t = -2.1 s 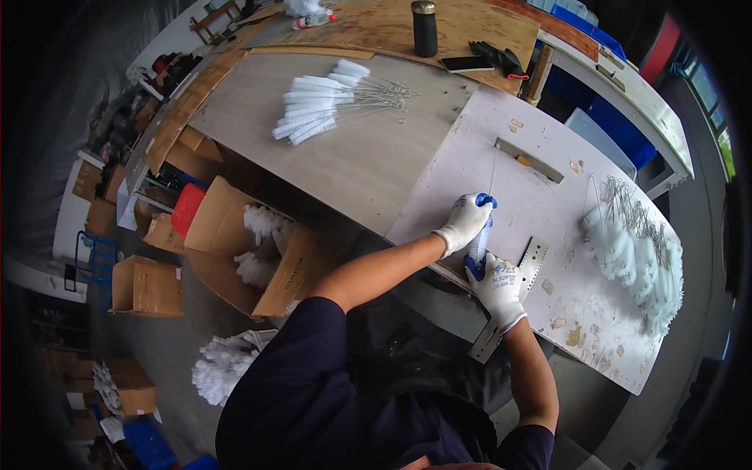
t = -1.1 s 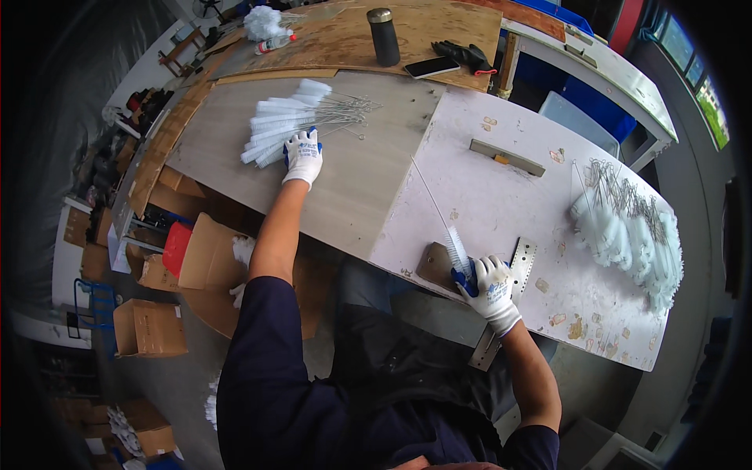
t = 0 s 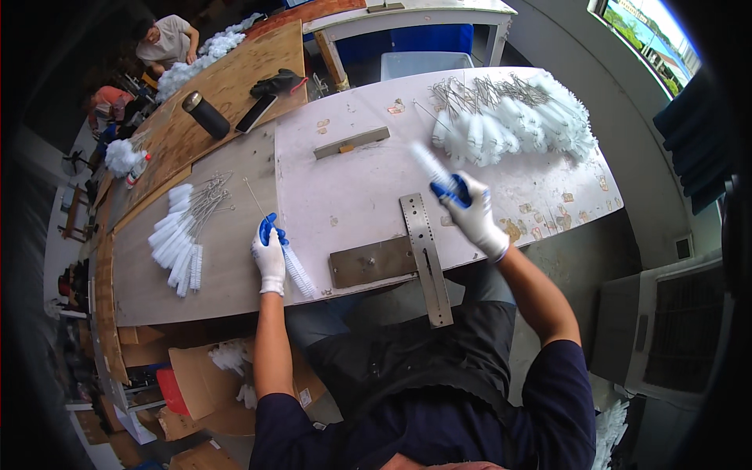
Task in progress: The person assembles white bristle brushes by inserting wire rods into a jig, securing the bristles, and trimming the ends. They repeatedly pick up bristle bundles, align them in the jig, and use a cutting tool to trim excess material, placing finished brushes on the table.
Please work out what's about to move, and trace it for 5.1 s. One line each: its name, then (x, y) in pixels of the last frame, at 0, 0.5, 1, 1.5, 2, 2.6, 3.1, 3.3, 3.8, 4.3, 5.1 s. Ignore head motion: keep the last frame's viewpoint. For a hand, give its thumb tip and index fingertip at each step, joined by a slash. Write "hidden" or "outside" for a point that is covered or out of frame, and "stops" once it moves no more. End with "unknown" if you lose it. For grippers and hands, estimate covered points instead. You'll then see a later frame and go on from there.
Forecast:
white bristle brush with wire handle: (286, 253) (290, 252) (340, 220) (359, 204) (360, 208) (363, 213) (377, 211) (396, 208) (412, 261) (413, 294) (367, 284)
left hand: (275, 227)/(278, 214) (278, 226)/(280, 214) (324, 191)/(331, 179) (346, 176)/(358, 168) (354, 194)/(364, 189) (362, 198)/(370, 196) (375, 198)/(383, 198) (371, 194)/(379, 191) (355, 284)/(362, 276) (404, 280)/(413, 286) (355, 289)/(360, 303)
right hand: (442, 191)/(448, 185) (505, 174)/(503, 172) (358, 257)/(367, 251) (366, 232)/(366, 230) (363, 227)/(371, 230) (387, 265)/(371, 244) (380, 258)/(377, 250) (378, 260)/(380, 251) (388, 262)/(386, 256) (382, 256)/(389, 253) (393, 277)/(395, 252)

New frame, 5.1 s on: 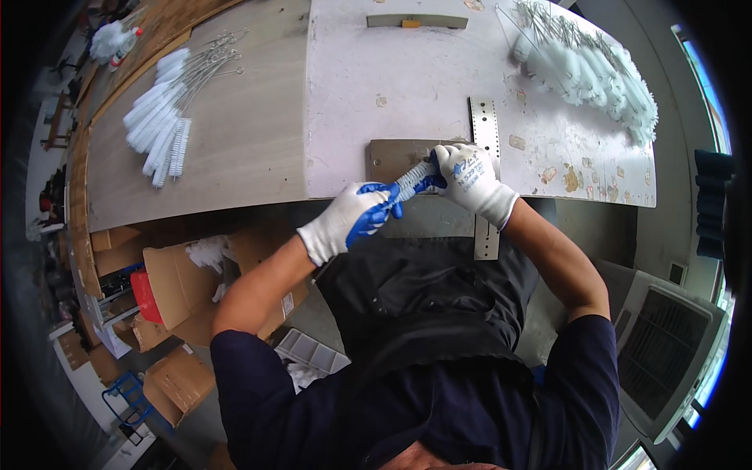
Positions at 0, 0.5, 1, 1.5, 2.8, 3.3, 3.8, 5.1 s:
white bristle brush with wire handle: (403, 188) (370, 169) (388, 139) (426, 122) (392, 127) (385, 125) hidden hidden
white bristle brush with wire handle: (183, 129) (183, 129) (183, 129) (183, 129) (169, 133) (305, 123) (311, 114) (425, 95)
left hand: (392, 192)/(394, 211) (353, 199)/(360, 179) (366, 99)/(376, 90) (423, 82)/(434, 81) (174, 113)/(170, 113) (293, 96)/(298, 89) (306, 97)/(308, 89) (424, 74)/(427, 70)
right hand: (431, 186)/(441, 157) (416, 180)/(434, 166) (429, 177)/(440, 161) (426, 174)/(437, 159) (426, 173)/(428, 144) (416, 170)/(425, 148) (596, 84)/(560, 88) (424, 128)/(435, 125)

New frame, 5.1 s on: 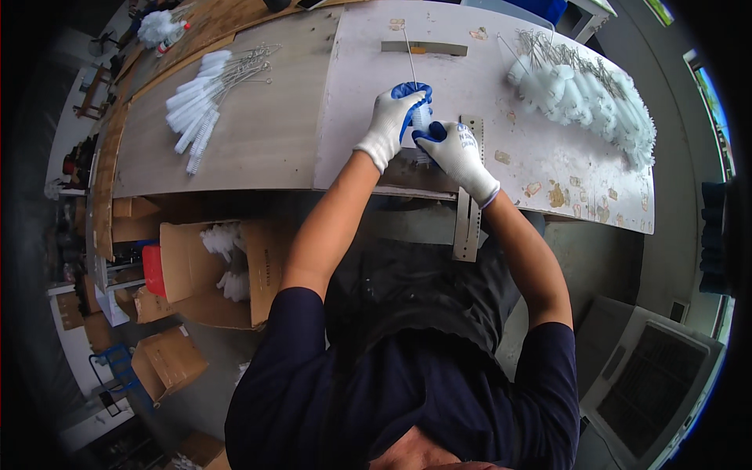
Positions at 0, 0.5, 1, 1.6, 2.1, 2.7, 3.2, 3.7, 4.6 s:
white bristle brush with wire handle: (419, 112) (410, 116) (413, 115) (420, 116) (466, 143) (453, 217) (392, 205) (373, 192) (380, 144)
left hand: (420, 94)/(425, 92) (408, 98)/(423, 93) (417, 99)/(425, 96) (422, 103)/(429, 101) (417, 113)/(417, 102) (444, 193)/(456, 196) (410, 192)/(413, 200) (367, 189)/(366, 181) (366, 120)/(377, 115)
right hand: (416, 140)/(429, 140) (405, 141)/(422, 141) (431, 180)/(418, 145) (421, 169)/(418, 156) (425, 172)/(429, 168) (422, 163)/(434, 165) (417, 170)/(430, 176) (425, 194)/(435, 172) (416, 183)/(428, 172)

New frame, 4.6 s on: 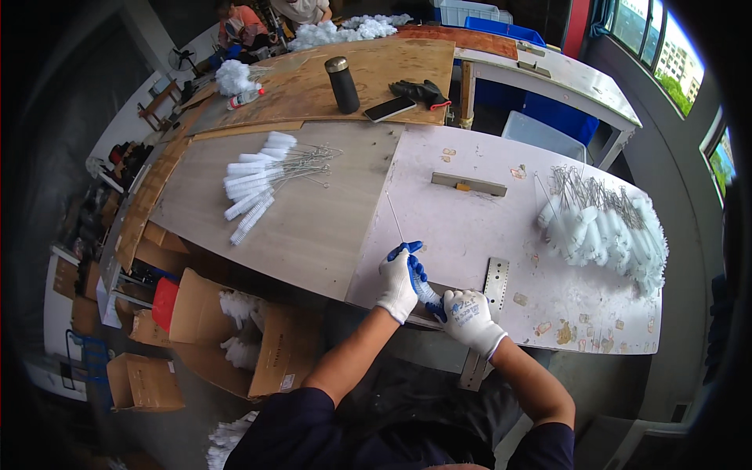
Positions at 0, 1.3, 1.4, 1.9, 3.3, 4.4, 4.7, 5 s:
white bristle brush with wire handle: (416, 277) (427, 270) (431, 268) (426, 268) hidden hidden hidden hidden
white bristle brush with wire handle: (263, 206) (256, 217) (259, 213) (243, 196) (402, 266) (444, 258) stops
left hand: (407, 249)/(418, 245) (271, 207)/(266, 197) (271, 206)/(269, 196) (256, 195)/(256, 182) (410, 246)/(410, 239) (454, 241)/(454, 237) stops
right hand: (440, 314)/(453, 306) (443, 315)/(449, 292) (442, 314)/(450, 293) (439, 313)/(447, 293) (493, 289)/(483, 293) (449, 283)/(456, 278) (450, 307)/(455, 283) (447, 307)/(440, 283)

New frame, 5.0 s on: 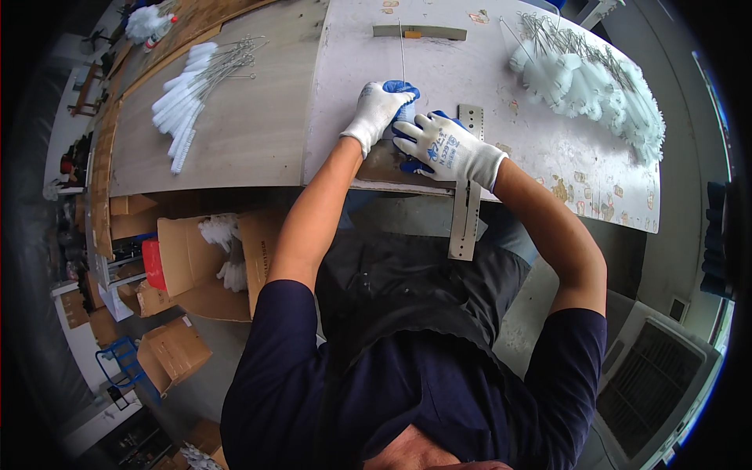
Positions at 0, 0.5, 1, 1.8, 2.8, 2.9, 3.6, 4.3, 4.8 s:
white bristle brush with wire handle: (405, 113) (448, 118) (448, 183) (389, 190) (354, 174) (353, 174) (382, 142) (380, 125) (390, 126)
white bristle brush with wire handle: (188, 137) (188, 137) (188, 137) (188, 137) (188, 137) (188, 137) (188, 137) (188, 137) (202, 146)
left hand: (414, 94)/(410, 90) (399, 89)/(400, 79) (398, 180)/(408, 180) (375, 198)/(384, 213) (327, 197)/(329, 180) (336, 193)/(346, 182) (369, 105)/(378, 97) (342, 96)/(347, 93) (209, 137)/(203, 133)
right hand: (418, 166)/(403, 140) (410, 160)/(413, 152) (414, 173)/(418, 167) (402, 177)/(428, 174) (405, 184)/(421, 170) (405, 184)/(420, 171) (416, 176)/(425, 168) (409, 171)/(419, 157) (421, 180)/(429, 159)

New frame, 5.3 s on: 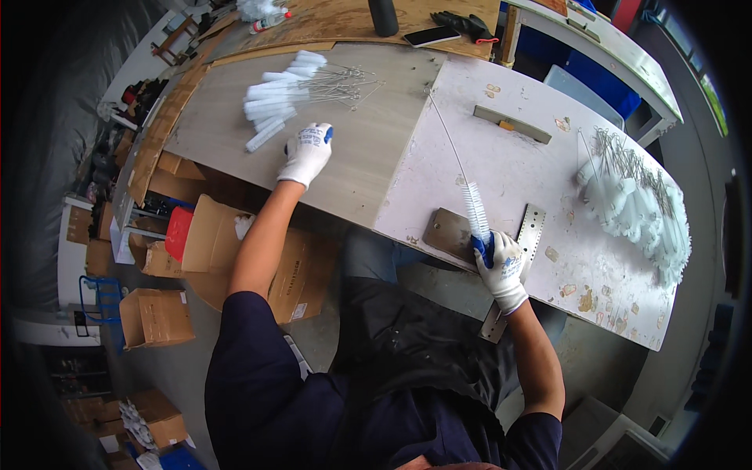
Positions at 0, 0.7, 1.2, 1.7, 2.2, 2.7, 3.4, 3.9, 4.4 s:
white bristle brush with wire handle: (472, 194) (563, 173) hidden hidden hidden hidden hidden hidden hidden
white bristle brush with wire handle: (310, 143) (408, 164) (410, 167) (478, 179) (489, 193) (490, 197) (490, 200) (508, 239) (496, 277)
left hand: (325, 135)/(327, 134) (409, 142)/(415, 137) (413, 143)/(416, 139) (478, 157)/(492, 158) (497, 171)/(505, 172) (497, 178)/(502, 177) (496, 186)/(493, 180) (487, 189)/(492, 188) (487, 273)/(494, 284)
right hand: (475, 251)/(488, 235) (558, 220)/(555, 213) (609, 235)/(589, 238) (473, 214)/(476, 224) (495, 211)/(493, 217) (494, 215)/(498, 214) (487, 244)/(481, 225) (479, 246)/(485, 243) (477, 244)/(481, 244)

